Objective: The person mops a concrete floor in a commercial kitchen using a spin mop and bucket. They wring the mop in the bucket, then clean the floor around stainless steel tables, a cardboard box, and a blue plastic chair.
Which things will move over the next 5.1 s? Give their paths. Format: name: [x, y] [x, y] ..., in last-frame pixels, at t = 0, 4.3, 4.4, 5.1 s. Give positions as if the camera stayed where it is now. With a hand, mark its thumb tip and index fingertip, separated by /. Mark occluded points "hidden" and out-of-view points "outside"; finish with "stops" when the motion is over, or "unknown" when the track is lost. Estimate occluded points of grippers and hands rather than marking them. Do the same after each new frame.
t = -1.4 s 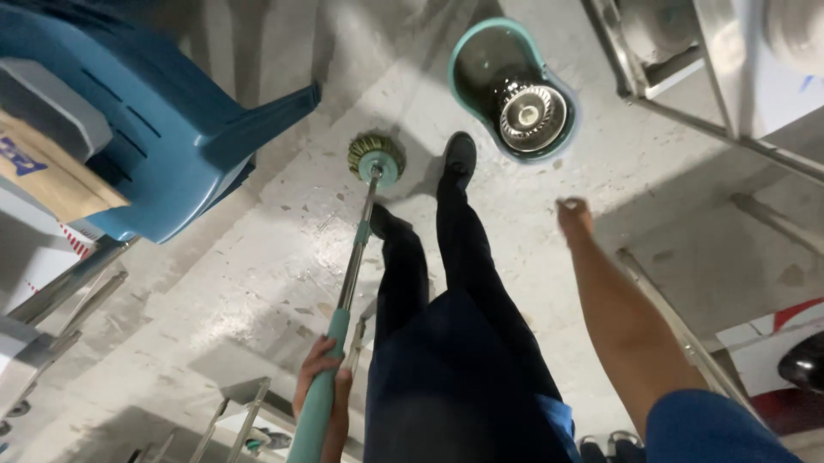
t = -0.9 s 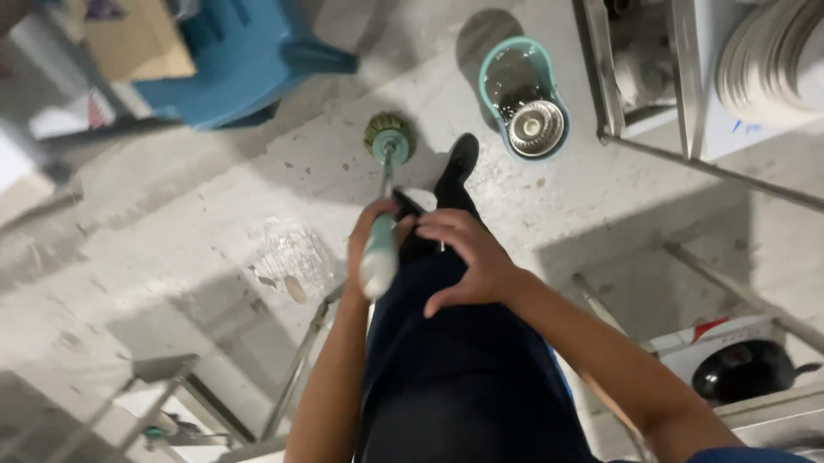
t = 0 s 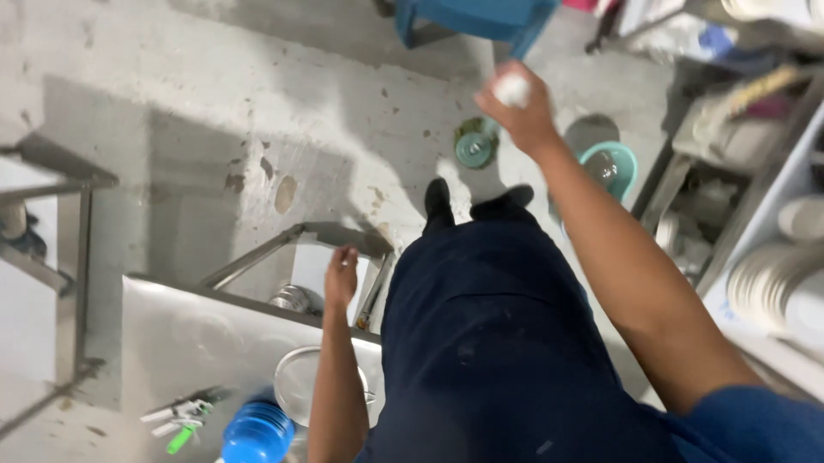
teal spin mop with steel pole: [493, 123] hidden hidden [532, 222]
left hand: [353, 251]/[352, 247] [327, 183]/[315, 166] [333, 180]/[344, 167] [474, 166]/[500, 182]

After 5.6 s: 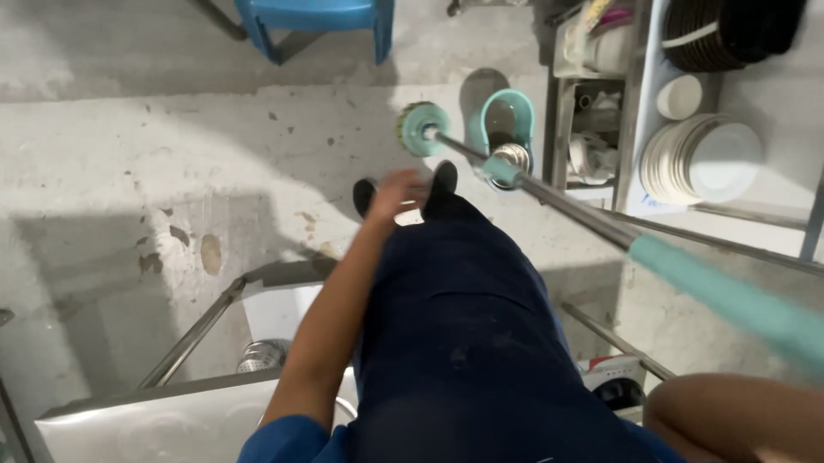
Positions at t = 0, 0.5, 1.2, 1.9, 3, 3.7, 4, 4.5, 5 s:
teal spin mop with steel pole: hidden hidden [679, 118] [674, 114] [644, 129] [604, 133] [588, 126] [613, 126] [673, 115]
left hand: [409, 176]/[414, 171] [301, 270]/[303, 270] [398, 302]/[393, 301] [404, 300]/[398, 301] [408, 302]/[402, 304] [408, 321]/[402, 322] [405, 330]/[398, 331] [399, 302]/[394, 301] [388, 271]/[383, 273]

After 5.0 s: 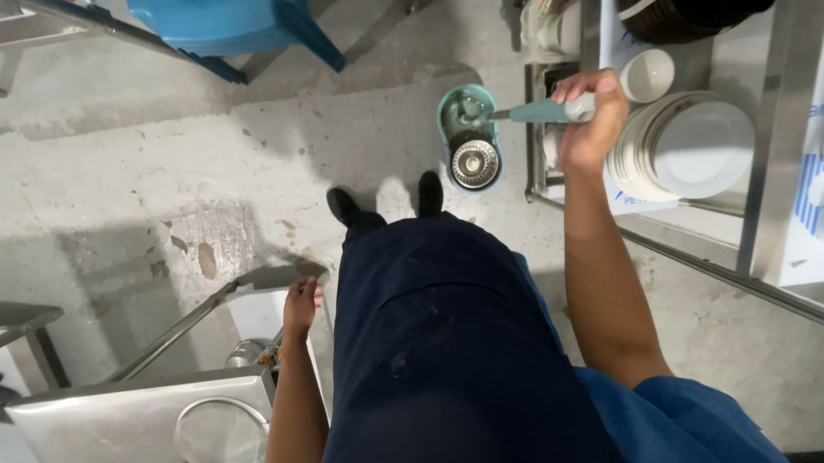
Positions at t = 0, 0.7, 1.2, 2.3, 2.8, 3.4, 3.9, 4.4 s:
teal spin mop with steel pole: [515, 114] [507, 118] [504, 120] [516, 135] [523, 154] [537, 189] [532, 188] [538, 186]
left hand: [313, 280]/[314, 281] [307, 294]/[307, 294] [311, 327]/[311, 328] [333, 271]/[333, 267] [415, 203]/[414, 197] [318, 291]/[320, 293] [316, 263]/[316, 264] [316, 264]/[312, 266]
right hand: [617, 85]/[581, 95] [558, 116]/[531, 123] [548, 114]/[522, 119] [717, 108]/[628, 106] outside/[799, 187] [755, 248]/[789, 244] [673, 231]/[673, 235] [612, 244]/[615, 250]

